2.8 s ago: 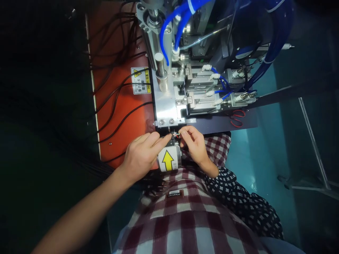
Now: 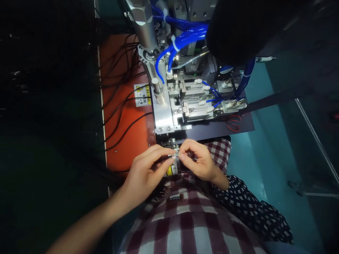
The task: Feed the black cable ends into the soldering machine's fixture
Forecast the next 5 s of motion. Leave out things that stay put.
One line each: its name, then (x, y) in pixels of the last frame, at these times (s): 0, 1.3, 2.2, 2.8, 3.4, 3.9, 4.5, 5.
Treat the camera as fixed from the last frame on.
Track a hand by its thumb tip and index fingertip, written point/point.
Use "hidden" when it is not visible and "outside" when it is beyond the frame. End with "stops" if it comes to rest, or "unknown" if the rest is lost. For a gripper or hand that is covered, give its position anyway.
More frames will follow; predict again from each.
black cable with stripped wire ends: (120, 172) (120, 177) (122, 177) (123, 177) (123, 180) (117, 179) stops
left hand: (172, 161)/(175, 155) (174, 161)/(175, 163) (174, 164)/(177, 162) (172, 163)/(177, 160) (177, 168)/(179, 168) (173, 158)/(170, 160) (172, 158)/(167, 163) (172, 156)/(169, 159)
right hand: (180, 155)/(181, 159) (180, 159)/(182, 162) (181, 161)/(180, 164) (181, 160)/(180, 160) (180, 162)/(182, 167) (174, 164)/(175, 166) (175, 161)/(175, 163) (174, 160)/(174, 158)

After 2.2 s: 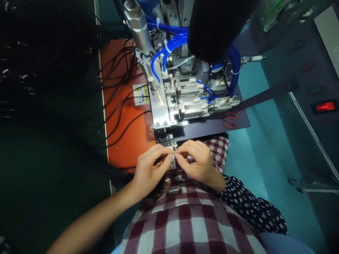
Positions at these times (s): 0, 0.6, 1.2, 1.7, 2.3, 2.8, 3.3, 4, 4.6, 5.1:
left hand: (171, 157)/(174, 155) (170, 156)/(174, 153) (175, 161)/(177, 161) (171, 151)/(168, 153) (169, 151)/(165, 156) (169, 149)/(167, 153) stops
right hand: (178, 154)/(177, 157) (178, 153)/(177, 153) (177, 154)/(179, 159) (171, 157)/(173, 158) (172, 154)/(173, 156) (171, 153)/(171, 151) (171, 152)/(173, 154) (171, 151)/(173, 153) (170, 152)/(172, 153) (172, 151)/(171, 150)

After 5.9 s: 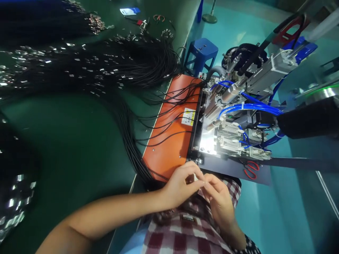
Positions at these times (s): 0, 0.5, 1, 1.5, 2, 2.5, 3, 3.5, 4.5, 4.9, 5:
black cable with stripped wire ends: (157, 175) (156, 166) (156, 163) stops
left hand: (206, 182)/(205, 184) (194, 170)/(196, 171) (189, 163)/(196, 162) (190, 164)/(197, 161) (191, 164)/(196, 161) stops
right hand: (203, 180)/(203, 187) (206, 170)/(207, 176) (203, 162)/(204, 165) (203, 161)/(202, 165) (204, 162)/(203, 162) (205, 163)/(204, 165) (203, 162)/(201, 165) (205, 161)/(202, 162) (202, 166)/(200, 168) (203, 164)/(202, 167) (203, 163)/(202, 166)

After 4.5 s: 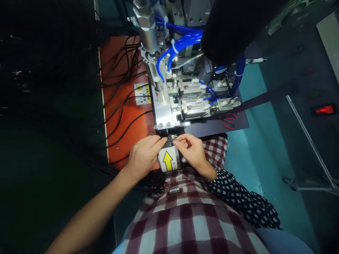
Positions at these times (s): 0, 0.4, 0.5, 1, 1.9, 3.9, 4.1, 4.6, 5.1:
black cable with stripped wire ends: (120, 160) (121, 161) (121, 162) (124, 162) (128, 168) (120, 134) stops
left hand: (160, 144)/(167, 140) (160, 145)/(167, 140) (159, 144)/(167, 139) (161, 148)/(166, 139) (157, 149)/(164, 139) (149, 155)/(143, 138) (149, 156)/(143, 138) (130, 154)/(140, 146) (105, 168)/(117, 166)
right hand: (175, 141)/(176, 142) (176, 138)/(177, 141) (176, 138)/(178, 140) (174, 134)/(176, 138) (175, 134)/(176, 138) (194, 156)/(197, 161) (192, 153)/(195, 158) (193, 153)/(196, 157) (204, 154)/(205, 158)

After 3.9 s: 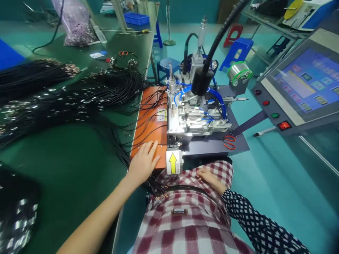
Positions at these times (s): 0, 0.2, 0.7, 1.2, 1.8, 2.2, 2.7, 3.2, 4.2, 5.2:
black cable with stripped wire ends: hidden hidden hidden (138, 154) (161, 157) (145, 152) (144, 152) stops
left hand: (159, 155)/(158, 142) (159, 156)/(157, 143) (149, 147)/(155, 145) (133, 152)/(139, 153) (157, 160)/(159, 156) (176, 158)/(179, 162) (177, 153)/(178, 158) (177, 153)/(177, 155) (176, 153)/(180, 146) (178, 152)/(173, 154)
right hand: (197, 171)/(200, 176) (195, 169)/(198, 175) (196, 167)/(199, 173) (203, 161)/(205, 167) (179, 161)/(176, 158) (185, 158)/(185, 160) (181, 155)/(181, 152) (181, 151)/(181, 156) (179, 151)/(179, 156) (180, 152)/(180, 152)

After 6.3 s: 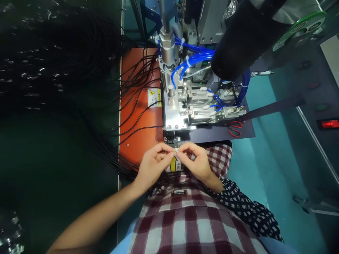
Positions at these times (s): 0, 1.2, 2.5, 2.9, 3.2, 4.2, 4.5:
left hand: (175, 152)/(173, 154) (176, 152)/(174, 155) (177, 153)/(173, 156) (178, 155)/(174, 156) (178, 155)/(175, 157) (178, 159)/(178, 160) (178, 156)/(176, 159)
right hand: (177, 153)/(178, 154) (176, 153)/(178, 153) (178, 150)/(180, 154) (178, 153)/(180, 156) (180, 154)/(181, 158) (182, 155)/(185, 158) (180, 154)/(181, 156)

